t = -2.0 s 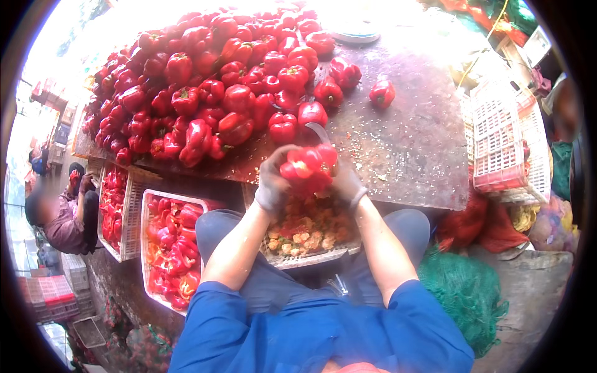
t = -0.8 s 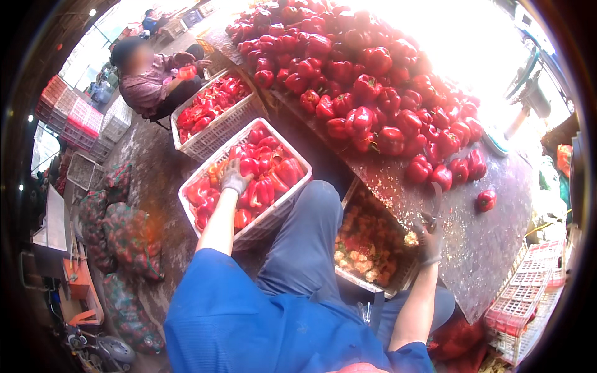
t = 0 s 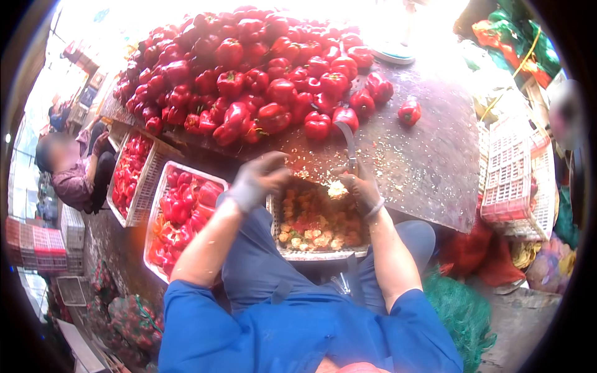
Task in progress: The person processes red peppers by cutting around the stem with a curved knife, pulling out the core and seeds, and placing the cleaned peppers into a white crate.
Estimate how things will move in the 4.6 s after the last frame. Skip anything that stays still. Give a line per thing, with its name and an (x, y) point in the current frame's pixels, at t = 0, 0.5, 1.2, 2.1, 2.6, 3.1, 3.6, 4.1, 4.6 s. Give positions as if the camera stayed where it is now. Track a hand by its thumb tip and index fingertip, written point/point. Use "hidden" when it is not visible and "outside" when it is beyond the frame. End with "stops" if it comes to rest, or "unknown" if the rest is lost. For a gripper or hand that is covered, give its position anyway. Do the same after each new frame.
curved knife: (350, 147) (361, 143) (329, 154) (357, 141) (354, 142) (370, 137) (375, 136) stops
pale seedy pepper core: (337, 190) (336, 170) hidden hidden hidden hidden hidden hidden hidden
left hand: (289, 171)/(287, 157) (338, 178)/(334, 163) (327, 177)/(333, 172) (244, 150)/(235, 148) (241, 146)/(239, 145) (304, 112)/(302, 110) (310, 107)/(305, 105) (310, 106)/(307, 103) (324, 117)/(310, 109)
right hand: (342, 177)/(342, 159) (347, 169)/(352, 154) (329, 185)/(330, 164) (345, 170)/(350, 154) (345, 172)/(350, 157) (357, 166)/(361, 151) (362, 165)/(367, 150) stops

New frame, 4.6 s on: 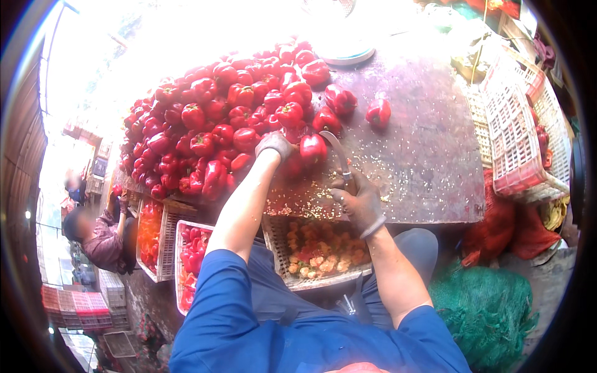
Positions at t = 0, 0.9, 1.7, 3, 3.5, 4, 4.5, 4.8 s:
curved knife: (341, 158) (339, 156) (342, 153) (334, 161) (315, 185) (320, 195) (317, 186) (327, 174)
small red bell pepper: (291, 165) (291, 165) (291, 165) (287, 158) (304, 187) (304, 182) (298, 181) (316, 195)
left hand: (296, 148)/(283, 144) (291, 151)/(281, 144) (263, 143)/(264, 143) (297, 164)/(279, 155) (309, 196)/(296, 177) (308, 190)/(291, 174) (286, 181)/(284, 171) (310, 196)/(307, 178)
right hand: (335, 191)/(338, 173) (334, 189)/(339, 171) (336, 187)/(341, 169) (330, 190)/(335, 175) (317, 203)/(322, 187) (322, 209)/(327, 191) (316, 210)/(324, 198) (312, 204)/(331, 180)

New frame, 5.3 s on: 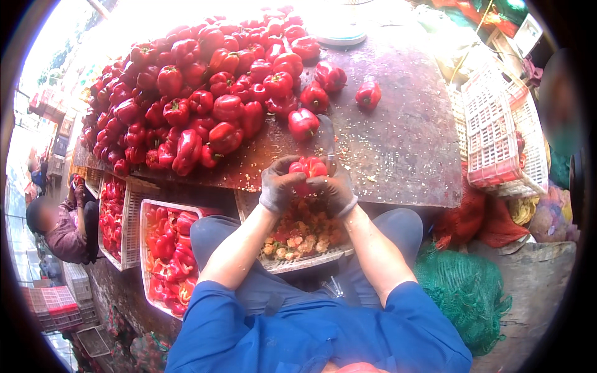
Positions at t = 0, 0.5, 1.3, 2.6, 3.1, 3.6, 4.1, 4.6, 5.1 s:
curved knife: (329, 143) (329, 136) (323, 140) (309, 158) (317, 145) (324, 149) (311, 150) (305, 149) (300, 159)
small red bell pepper: (308, 173) (305, 165) (303, 181) (280, 158) (138, 218) (163, 215) hidden hidden hidden
long red bell pepper: (187, 152) (187, 152) (187, 152) (187, 152) (187, 152) (187, 152) (188, 148) (178, 133) (286, 169)
left hand: (301, 174)/(301, 159) (293, 171)/(294, 151) (300, 179)/(304, 166) (266, 161)/(263, 149) (135, 220)/(130, 219) (174, 218)/(163, 213) (193, 168)/(178, 146) (179, 135)/(166, 128) (291, 171)/(279, 154)
right hand: (311, 182)/(309, 164) (321, 159)/(314, 153) (307, 175)/(316, 157) (310, 174)/(312, 172) (313, 171)/(315, 163) (320, 171)/(323, 165) (309, 176)/(312, 170) (302, 175)/(305, 169) (300, 182)/(308, 175)

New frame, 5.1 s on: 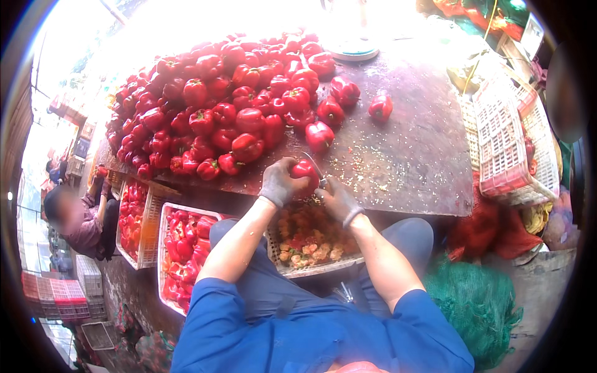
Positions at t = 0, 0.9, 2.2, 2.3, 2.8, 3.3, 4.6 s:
curved knife: (317, 169) (323, 162) (340, 152) (339, 154) (337, 156) (342, 145) (308, 223)
long red bell pepper: (303, 177) (309, 176) (319, 185) (319, 188) (316, 186) (307, 184) (185, 214)
left hand: (308, 180)/(297, 164) (301, 169)/(298, 164) (320, 189)/(320, 161) (317, 188)/(321, 171) (307, 180)/(311, 172) (304, 175)/(309, 166) (193, 212)/(184, 210)
right hand: (317, 190)/(324, 185) (312, 183)/(320, 171) (327, 185)/(327, 170) (326, 189)/(325, 172) (331, 187)/(331, 176) (330, 182)/(333, 170) (322, 231)/(326, 227)

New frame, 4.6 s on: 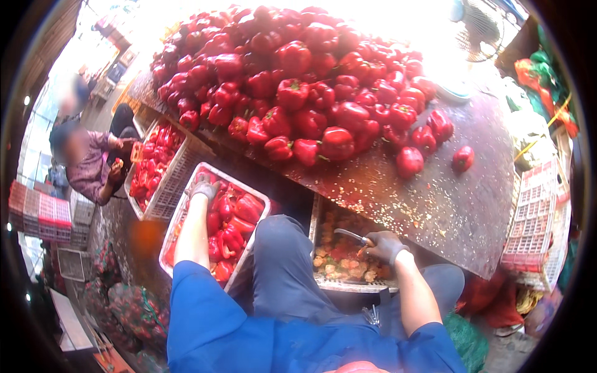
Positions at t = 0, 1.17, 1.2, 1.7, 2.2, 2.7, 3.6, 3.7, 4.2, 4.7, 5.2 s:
curved knife: (354, 237) (387, 186) (386, 187) (378, 198) (386, 204) (409, 188) (425, 182) (423, 183) (416, 181) (418, 195) (410, 179)
large red bell pepper: (337, 144) (380, 188) (379, 188) (379, 187) (377, 186) (402, 203) (408, 206) (409, 202) (399, 209) (396, 207) (374, 180)
left hand: (219, 183)/(208, 177) (372, 202)/(360, 166) (372, 202)/(361, 165) (374, 197)/(359, 173) (368, 185)/(358, 175) (386, 198)/(389, 186) (387, 215)/(391, 195) (389, 221)/(394, 194) (389, 210)/(388, 182) (379, 198)/(388, 187) (363, 169)/(367, 155)
right hand: (367, 250)/(369, 246) (384, 206)/(384, 201) (383, 206)/(384, 201) (375, 212)/(378, 212) (385, 224)/(389, 226) (391, 213)/(406, 196) (413, 205)/(404, 192) (410, 200)/(404, 190) (398, 211)/(405, 191) (401, 216)/(401, 192) (398, 209)/(401, 195)

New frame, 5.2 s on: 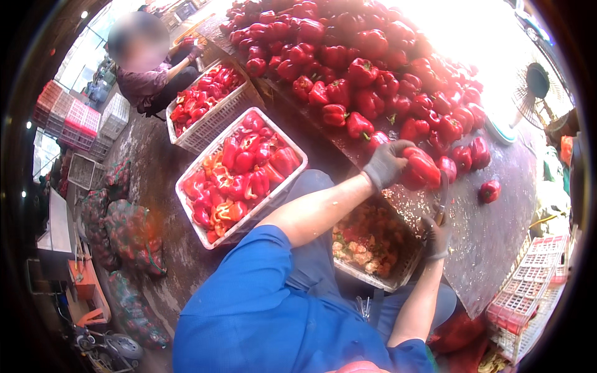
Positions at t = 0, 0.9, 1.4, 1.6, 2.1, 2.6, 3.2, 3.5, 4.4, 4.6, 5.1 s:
curved knife: (443, 194) (390, 218) (375, 226) (375, 224) (423, 192) (416, 190) (400, 198) (401, 198) (446, 195) (453, 200) (450, 199)
large red bell pepper: (419, 169) (275, 152) hidden hidden hidden hidden hidden hidden hidden hidden hidden
round red bell pepper: (377, 143) (377, 143) (377, 143) (377, 143) (395, 172) (408, 187) (402, 175) (400, 174) (421, 201) (422, 202) (426, 214)
left hand: (410, 161)/(418, 151) (284, 158)/(280, 144) (285, 160)/(282, 144) (329, 136)/(332, 120) (386, 179)/(389, 157) (400, 194)/(397, 177) (396, 182)/(390, 170) (397, 180)/(387, 164) (410, 202)/(413, 196) (409, 197)/(414, 197) (410, 222)/(429, 205)
right hand: (424, 216)/(431, 206) (392, 244)/(397, 228) (384, 238)/(385, 235) (386, 238)/(385, 235) (416, 207)/(416, 201) (412, 201)/(408, 194) (397, 209)/(398, 199) (398, 210)/(394, 205) (418, 212)/(419, 203) (426, 212)/(424, 201) (432, 208)/(427, 203)

